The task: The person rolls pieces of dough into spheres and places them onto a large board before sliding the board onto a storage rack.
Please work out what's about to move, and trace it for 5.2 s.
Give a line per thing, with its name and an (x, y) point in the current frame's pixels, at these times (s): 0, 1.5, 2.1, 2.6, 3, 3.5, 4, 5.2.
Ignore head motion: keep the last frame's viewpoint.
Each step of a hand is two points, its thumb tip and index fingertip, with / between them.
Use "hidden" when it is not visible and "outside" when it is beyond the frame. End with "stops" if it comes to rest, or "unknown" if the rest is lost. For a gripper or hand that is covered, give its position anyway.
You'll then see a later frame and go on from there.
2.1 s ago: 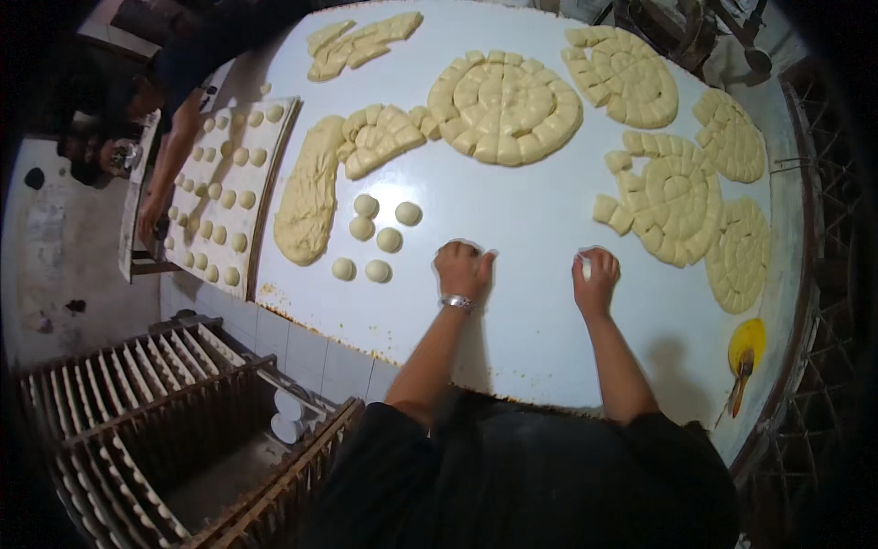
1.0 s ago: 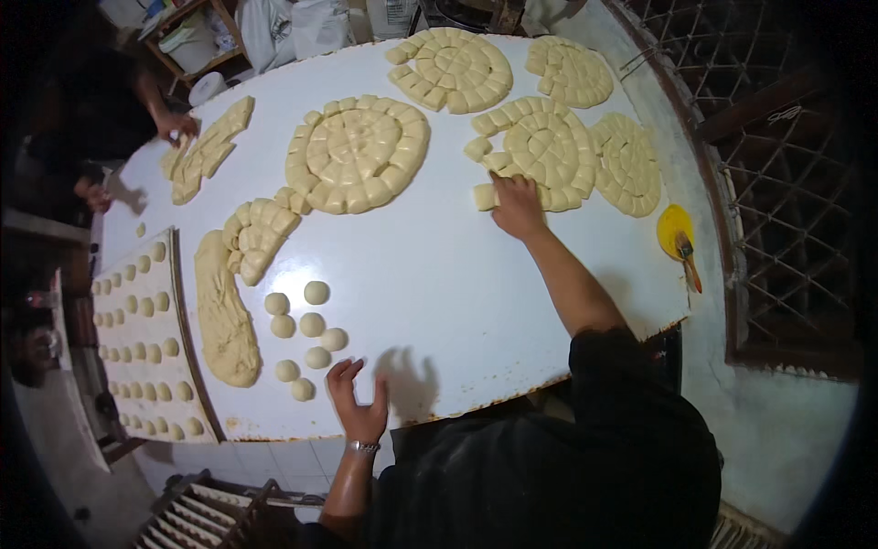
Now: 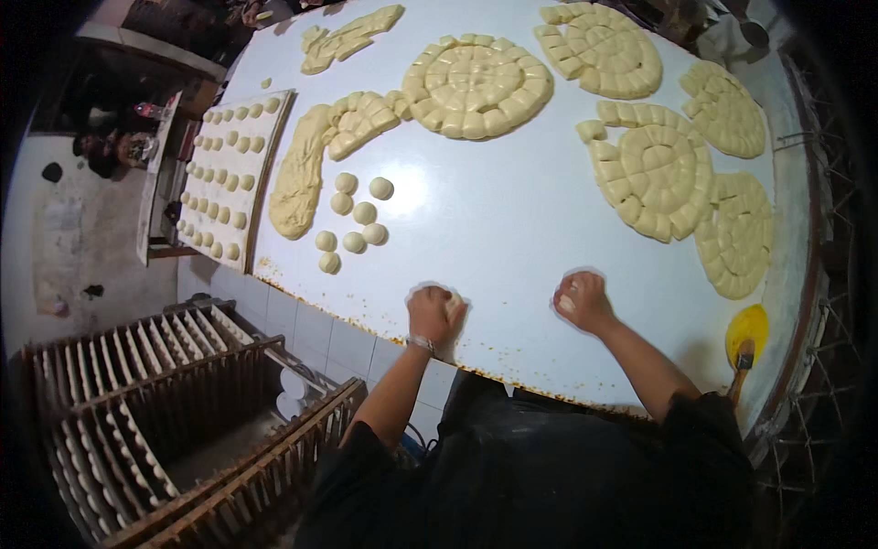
dough ball: (329, 262) (329, 262) (410, 332) (349, 290) (349, 287) (348, 282) stops
dough ball: (451, 303) (372, 265) stops
dough ball: (567, 302) (407, 316) (473, 322) (502, 251) (513, 245) (391, 253) stops
left hand: (457, 307)/(446, 299) (402, 334)/(406, 320) (426, 335)/(403, 329) (357, 277)/(350, 284) (351, 281)/(341, 283) (323, 300)/(320, 291) (391, 309)/(388, 291) (438, 315)/(436, 307)
right hand: (553, 304)/(557, 293) (399, 319)/(399, 299) (458, 323)/(464, 318) (486, 246)/(497, 240) (504, 237)/(516, 228) (390, 272)/(409, 247) (606, 296)/(613, 299) (620, 282)/(640, 279)

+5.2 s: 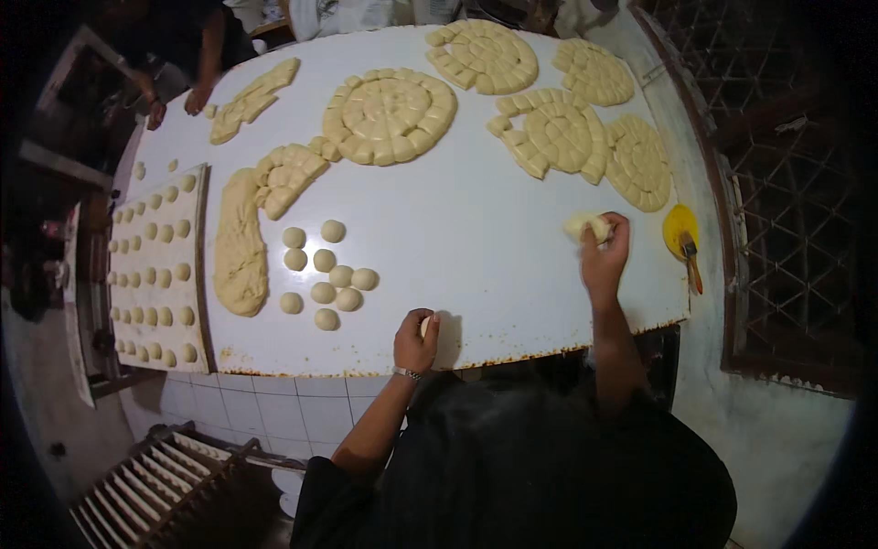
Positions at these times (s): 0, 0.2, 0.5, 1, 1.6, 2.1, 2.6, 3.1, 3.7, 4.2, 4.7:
dough ball: (427, 327) (424, 325) (432, 330) hidden hidden hidden (375, 246) stops
dough ball: (590, 226) (562, 248) (512, 315) (479, 283) (492, 234) (490, 246) (457, 236) (428, 227) (402, 217) (315, 268) (315, 268)
left hand: (433, 318)/(426, 314) (433, 309)/(425, 314) (442, 329)/(426, 318) (462, 312)/(450, 311) (465, 301)/(457, 294) (438, 292)/(434, 285) (334, 431)/(321, 430) (392, 484)/(390, 487) (321, 468)/(321, 471) (201, 424)/(199, 424) (134, 300)/(139, 305)
right hand: (581, 227)/(596, 219) (552, 249)/(561, 238) (494, 321)/(507, 303) (467, 286)/(471, 281) (488, 232)/(496, 229) (499, 255)/(497, 241) (411, 333)/(409, 325) (417, 239)/(423, 227) (416, 222)/(421, 201) (391, 280)/(411, 273) (246, 314)/(250, 317)

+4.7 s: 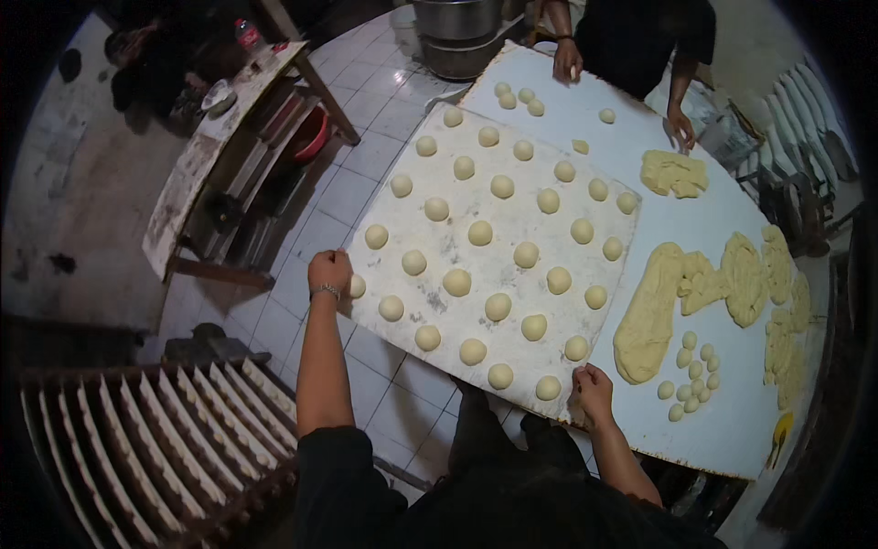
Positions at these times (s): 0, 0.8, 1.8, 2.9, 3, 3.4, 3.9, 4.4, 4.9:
large floured board: (491, 247) (470, 249) (347, 463) outside outside outside (274, 535) outside (311, 532)
left hand: (338, 252)/(336, 260) (325, 254)/(325, 272) outside outside outside outside outside outside (498, 548)/(472, 545)
right hand: (576, 370)/(571, 372) (614, 338)/(601, 333) (520, 241)/(495, 245) (156, 313)/(159, 316) (147, 316)/(156, 323) (107, 369)/(125, 366) (228, 350)/(246, 381) (271, 472)/(292, 477) (272, 430)/(292, 438)

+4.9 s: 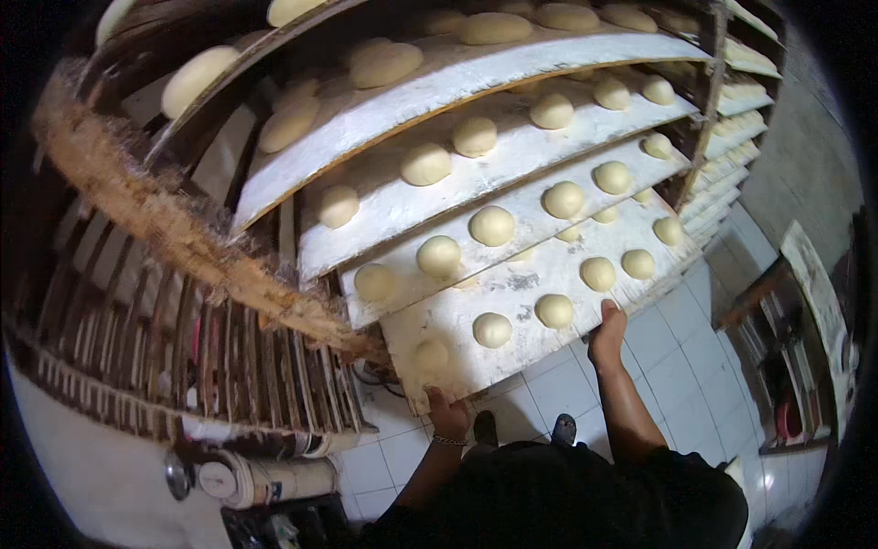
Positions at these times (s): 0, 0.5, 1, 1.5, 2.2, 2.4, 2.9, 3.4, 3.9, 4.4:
large floured board: (528, 288) (522, 276) (565, 287) (556, 267) (536, 237) (538, 238) (518, 227) (528, 234) (533, 227) (500, 214)
left hand: (420, 386)/(431, 369) (408, 369)/(412, 348) (426, 429)/(419, 387) (415, 402)/(411, 357) (388, 345)/(388, 315) (386, 370)/(391, 343) (381, 338)/(380, 307) (389, 344)/(388, 314) (376, 347)/(379, 319) (328, 345)/(335, 325)
right hand: (596, 300)/(582, 307) (576, 286)/(570, 265) (598, 328)/(591, 310) (584, 306)/(575, 286) (558, 272)/(550, 254) (553, 277)/(546, 257) (531, 248)/(523, 232) (543, 257)/(536, 244) (575, 227)/(561, 220) (570, 225)/(549, 222)

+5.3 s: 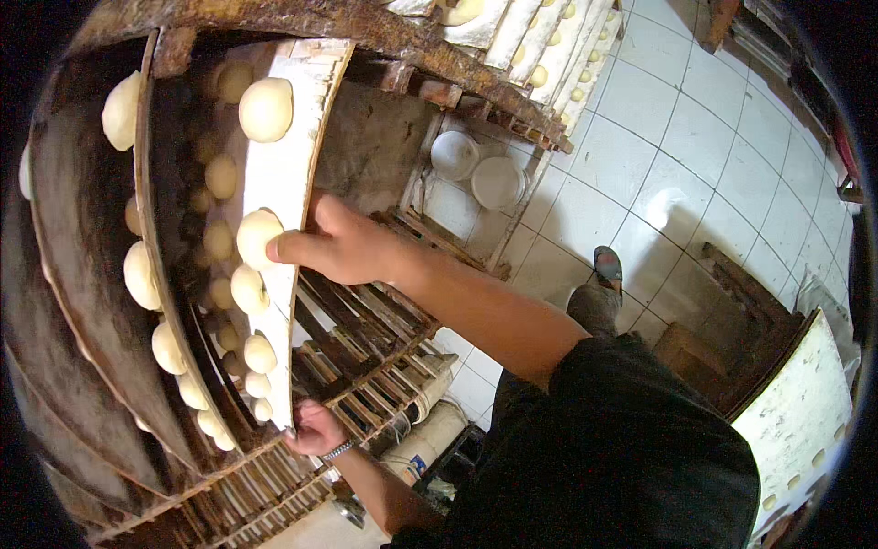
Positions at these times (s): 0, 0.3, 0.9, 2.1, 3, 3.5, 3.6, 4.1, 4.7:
large floured board: (270, 226) (260, 246) (256, 281) hidden hidden hidden hidden hidden hidden
dough ball: hidden hidden hidden outside outside outside (686, 544) (719, 511) (719, 511)
dough ball: hidden hidden hidden outside outside (662, 530) (676, 524) (747, 485) (746, 493)
dough ball: hidden hidden hidden hidden hidden hidden outside outside (608, 545)
dough ball: hidden hidden hidden hidden hidden hidden hidden outside (601, 536)
left hand: (278, 431)/(272, 411) (276, 419)/(268, 400) (268, 419)/(257, 395) (539, 476)/(575, 461) (583, 526)/(602, 518) (595, 532)/(602, 530) (587, 539)/(596, 536) (746, 487)/(763, 478) (601, 525)/(608, 526)
right hand: (263, 249)/(257, 233) (261, 233)/(255, 220) (242, 217)/(255, 206) (586, 403)/(588, 360) (608, 540)/(610, 540) (663, 541)/(666, 542) (686, 532)/(688, 533) (639, 518)/(649, 523) (605, 530)/(613, 532)

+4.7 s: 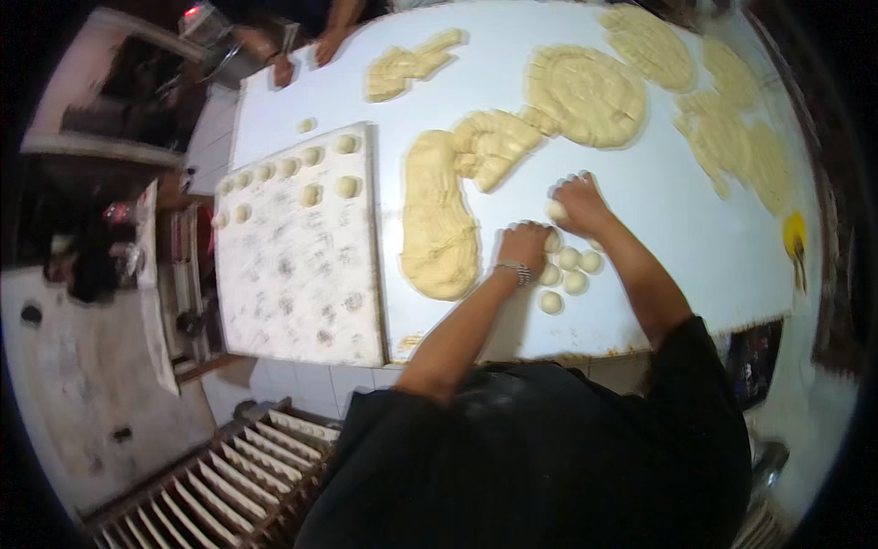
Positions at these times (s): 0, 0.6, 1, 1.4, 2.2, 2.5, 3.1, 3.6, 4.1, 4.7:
dough ball: (556, 210) (366, 245) (350, 249) stops
dough ball: (550, 242) (325, 286) (320, 251) stops
dough ball: (518, 295) (518, 295) (518, 295) (518, 295) (518, 295) (518, 295) (330, 309) (324, 290) stops
dough ball: (550, 274) (550, 274) (550, 274) (550, 274) (550, 274) (550, 274) (550, 274) (550, 274) (550, 274) (360, 364)
dough ball: (551, 302) (551, 302) (551, 302) (551, 302) (551, 302) (551, 302) (551, 302) (551, 302) (555, 305) (373, 335)
dough ball: (559, 217) (559, 217) (559, 217) (573, 217) (352, 291) stops
left hand: (544, 254)/(546, 232) (334, 297)/(321, 284) (323, 258)/(304, 246) (491, 294)/(492, 271) (397, 370)/(398, 356) (335, 330)/(333, 323) (345, 326)/(320, 304) (328, 296)/(318, 279) (503, 284)/(511, 268) (370, 371)/(361, 354)
right hand: (561, 224)/(559, 203) (371, 258)/(376, 230) (465, 295)/(477, 262) (576, 231)/(573, 202) (377, 318)/(378, 278) (485, 317)/(510, 290) (328, 309)/(335, 297) (479, 327)/(497, 318) (544, 308)/(559, 301) (392, 343)/(386, 320)

